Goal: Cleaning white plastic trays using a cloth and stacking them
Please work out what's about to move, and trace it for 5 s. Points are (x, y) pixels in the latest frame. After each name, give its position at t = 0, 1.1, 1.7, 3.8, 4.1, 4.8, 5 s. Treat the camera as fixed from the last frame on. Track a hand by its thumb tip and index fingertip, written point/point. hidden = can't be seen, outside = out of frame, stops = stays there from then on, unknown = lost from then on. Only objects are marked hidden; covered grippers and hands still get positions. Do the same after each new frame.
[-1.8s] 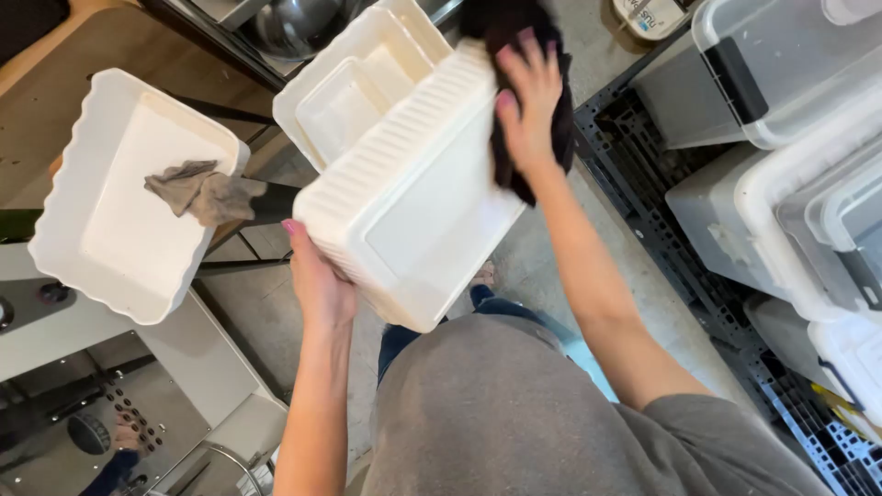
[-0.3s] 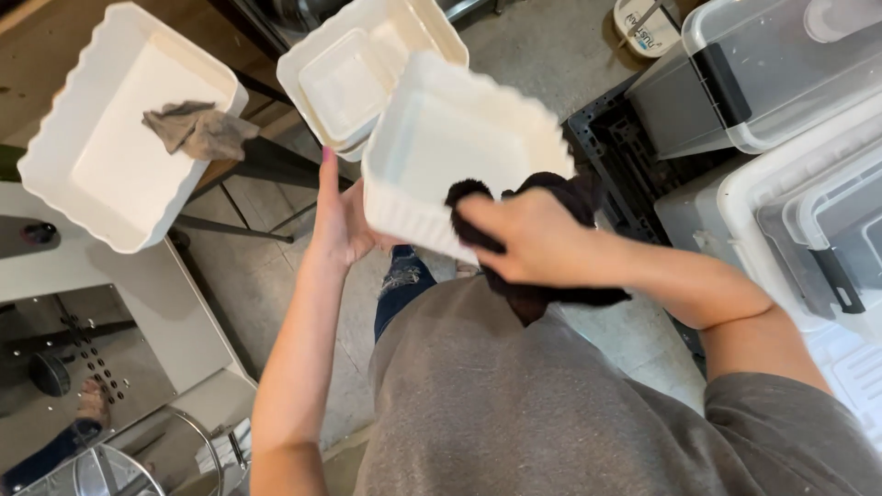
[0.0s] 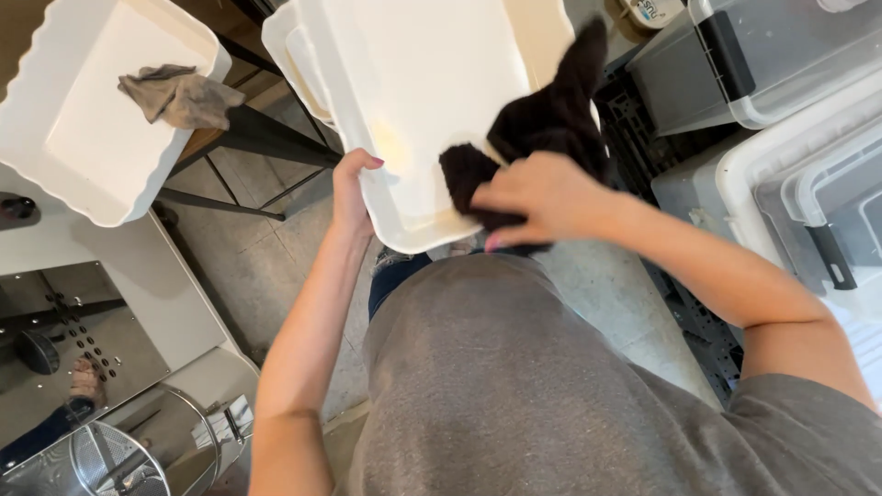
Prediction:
white scalloped plastic tray: (448, 90) (359, 25) (420, 59) (406, 77) (418, 86) (350, 40) (343, 52)
black cloth: (537, 145) (459, 159) (484, 10) (603, 40) (515, 46) (617, 108) (606, 128)
left hand: (381, 148)/(400, 134) (373, 178)/(336, 143) (414, 212)/(338, 147) (390, 206)/(331, 148) (412, 222)/(355, 163) (355, 189)/(274, 134) (348, 195)/(268, 140)
right hand: (488, 234)/(481, 194) (421, 242)/(399, 225) outside outside outside (628, 99)/(632, 76) (628, 132)/(642, 127)

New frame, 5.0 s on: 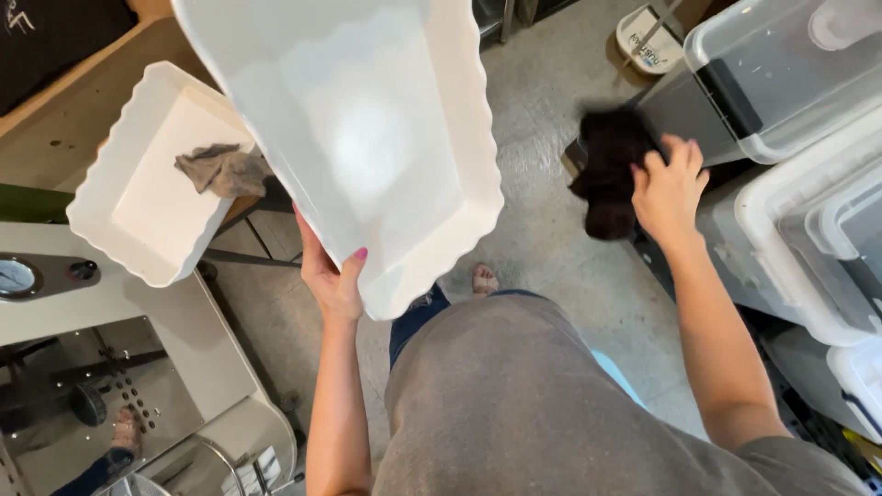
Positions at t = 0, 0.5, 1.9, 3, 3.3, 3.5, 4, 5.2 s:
white scalloped plastic tray: (361, 124) (379, 137) (414, 141) (369, 127) (467, 155) (490, 135) (477, 170) (420, 155)
black cloth: (612, 168) (588, 190) hidden (464, 123) (480, 75) (435, 142) (431, 97) (608, 182)
left hand: (368, 246)/(297, 203) (369, 241)/(299, 195) (419, 242)/(349, 195) (335, 236)/(259, 166) (404, 250)/(363, 176) (411, 230)/(376, 171) (452, 248)/(401, 194) (392, 242)/(341, 188)
right hand: (634, 171)/(647, 166) (601, 187)/(609, 180) unknown

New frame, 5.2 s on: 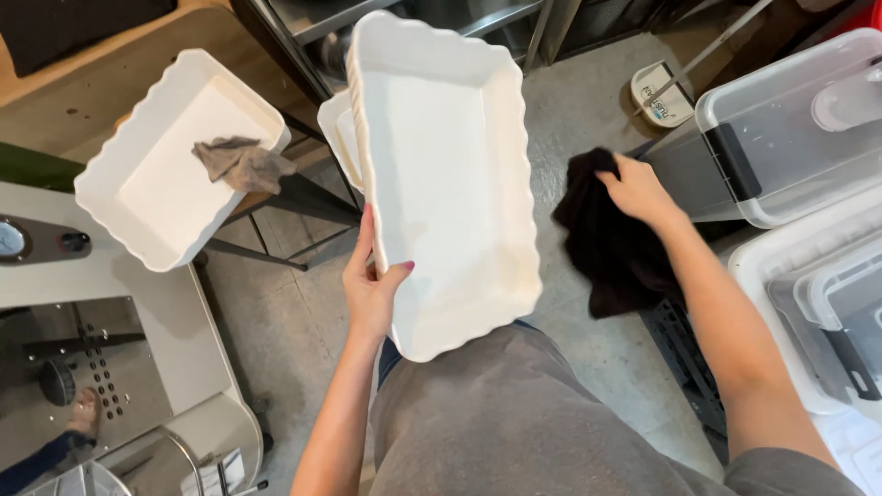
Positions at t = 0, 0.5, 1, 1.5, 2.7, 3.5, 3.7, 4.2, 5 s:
white scalloped plastic tray: (441, 190) (439, 183) outside outside outside hidden hidden hidden hidden
black cloth: (611, 237) (602, 257) (533, 109) outside outside (392, 153) (395, 149) (387, 149) (387, 149)
white scalloped plastic tray: (179, 158) (179, 158) (179, 158) (179, 158) (179, 158) (179, 158) (179, 158) (181, 158) (28, 145)
gray-brown rag: (243, 164) (243, 164) (243, 164) (243, 164) (243, 164) (243, 164) (243, 164) (233, 159) (154, 160)
left hand: (404, 269)/(363, 212) (385, 259)/(356, 213) (295, 19)/outside outside (306, 27)/(323, 29) (386, 208)/(380, 204) (349, 240)/(346, 237) (147, 246)/(160, 256) (28, 241)/(6, 225)
right hand: (601, 178)/(601, 171) (618, 229)/(574, 173) (516, 76)/(551, 48) outside outside (386, 94)/(393, 76) (385, 112)/(391, 72) (230, 191)/(242, 174) (118, 133)/(103, 118)

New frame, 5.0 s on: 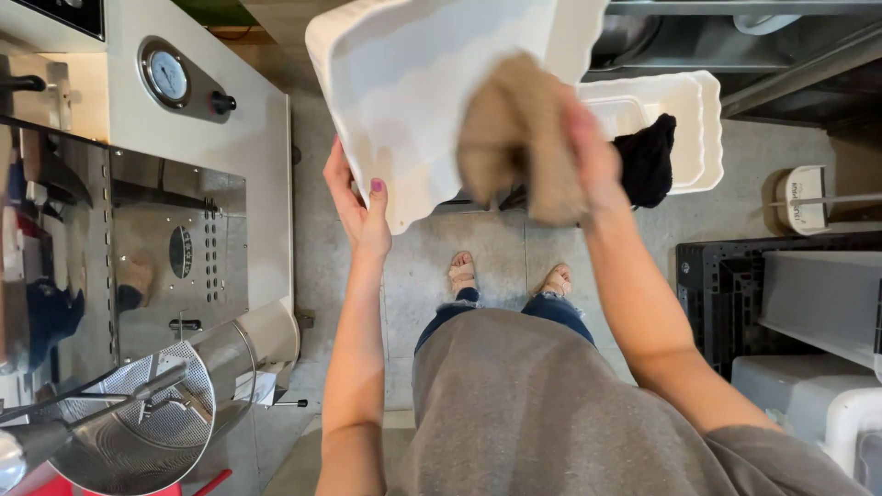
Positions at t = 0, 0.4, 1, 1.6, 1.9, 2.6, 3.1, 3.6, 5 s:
white scalloped plastic tray: (448, 83) (474, 79) (431, 89) (452, 100) (454, 101) (419, 84) (400, 105) (429, 68) (342, 76)
gray-brown rag: (521, 138) (444, 184) (478, 205) (484, 203) (491, 198) (510, 202) (525, 200) (504, 220) (500, 229)
left hand: (377, 181)/(337, 140) (383, 200)/(340, 162) (379, 214)/(303, 197) (390, 217)/(312, 202) (398, 216)/(311, 199) (378, 216)/(332, 194) (385, 220)/(335, 199) (394, 203)/(344, 173) (377, 183)/(368, 157)
right hand: (564, 121)/(531, 84) (408, 237)/(383, 187) (412, 268)/(401, 215) (424, 264)/(417, 228) (424, 262)/(414, 227) (437, 280)/(426, 249) (456, 266)/(459, 267) (449, 260)/(432, 236) (468, 273)/(469, 250)

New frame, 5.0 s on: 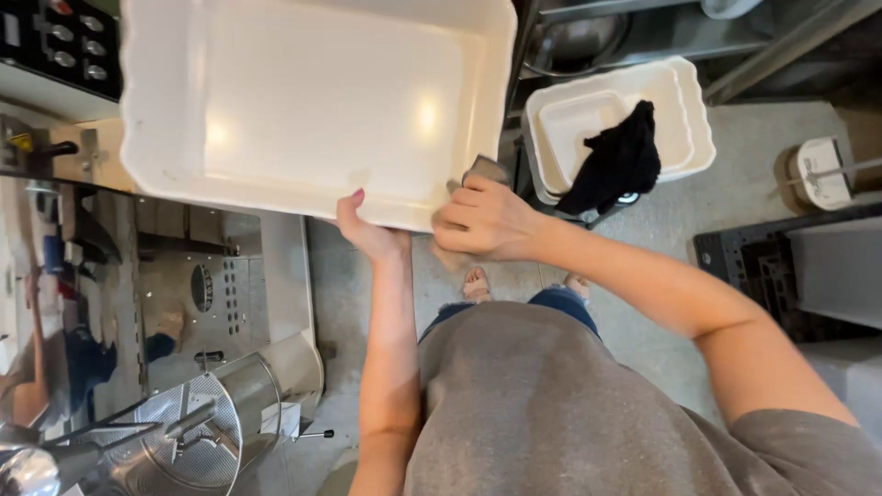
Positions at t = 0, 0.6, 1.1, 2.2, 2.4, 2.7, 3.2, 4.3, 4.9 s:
white scalloped plastic tray: (320, 96) (294, 108) (289, 112) (319, 112) (367, 121) (373, 114) (440, 117) (383, 105) (298, 112)
gray-brown rag: (469, 207) (451, 166) (529, 180) (476, 127) (458, 64) (453, 88) (481, 100) (482, 158) (473, 198)
left hand: (364, 190)/(355, 169) (326, 191)/(292, 175) (341, 205)/(265, 186) (365, 225)/(296, 187) (380, 233)/(353, 191) (370, 218)/(343, 177) (419, 220)/(373, 165) (402, 202)/(307, 163) (329, 214)/(284, 222)
right hand: (442, 251)/(445, 233) (444, 238)/(433, 217) (504, 151)/(520, 154) (479, 150)/(465, 110) (453, 63)/(462, 24) (439, 145)/(421, 125) outside/(483, 14) (486, 156)/(492, 151) (478, 218)/(450, 194)

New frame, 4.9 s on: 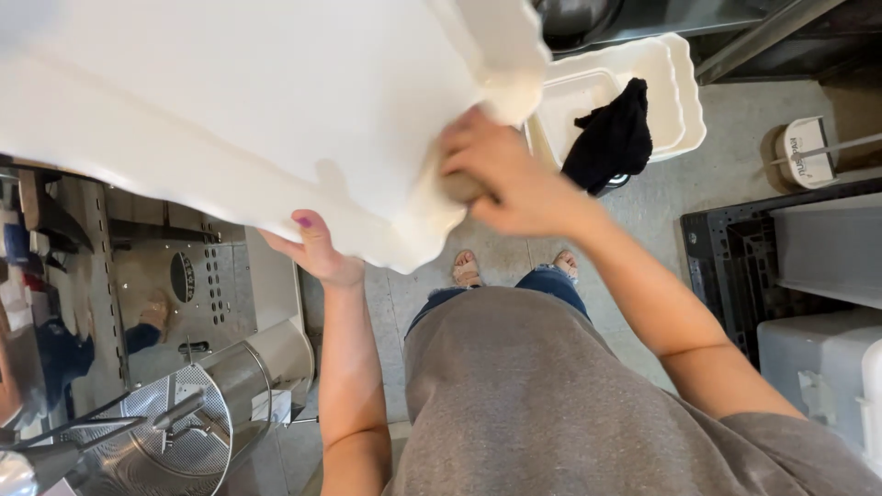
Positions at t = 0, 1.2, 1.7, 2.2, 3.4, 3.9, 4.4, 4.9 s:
white scalloped plastic tray: (276, 83) (343, 91) (347, 67) (405, 71) (378, 100) (394, 106) (330, 107) (341, 99)
gray-brown rag: (464, 176) (468, 180) (421, 255) (388, 154) (569, 73) (590, 94) (512, 124) (442, 151)
left hand: (313, 194)/(265, 203) (270, 127)/(171, 50) (350, 187)/(280, 153) (339, 190)/(349, 184) (335, 205)/(301, 148) (349, 208)/(305, 156) (293, 218)/(259, 160) (330, 189)/(255, 141)
right hand: (470, 198)/(441, 173) (455, 172)/(466, 177) (416, 240)/(415, 235) (383, 249)/(352, 207) (554, 122)/(523, 94) (542, 77)/(576, 46) unknown

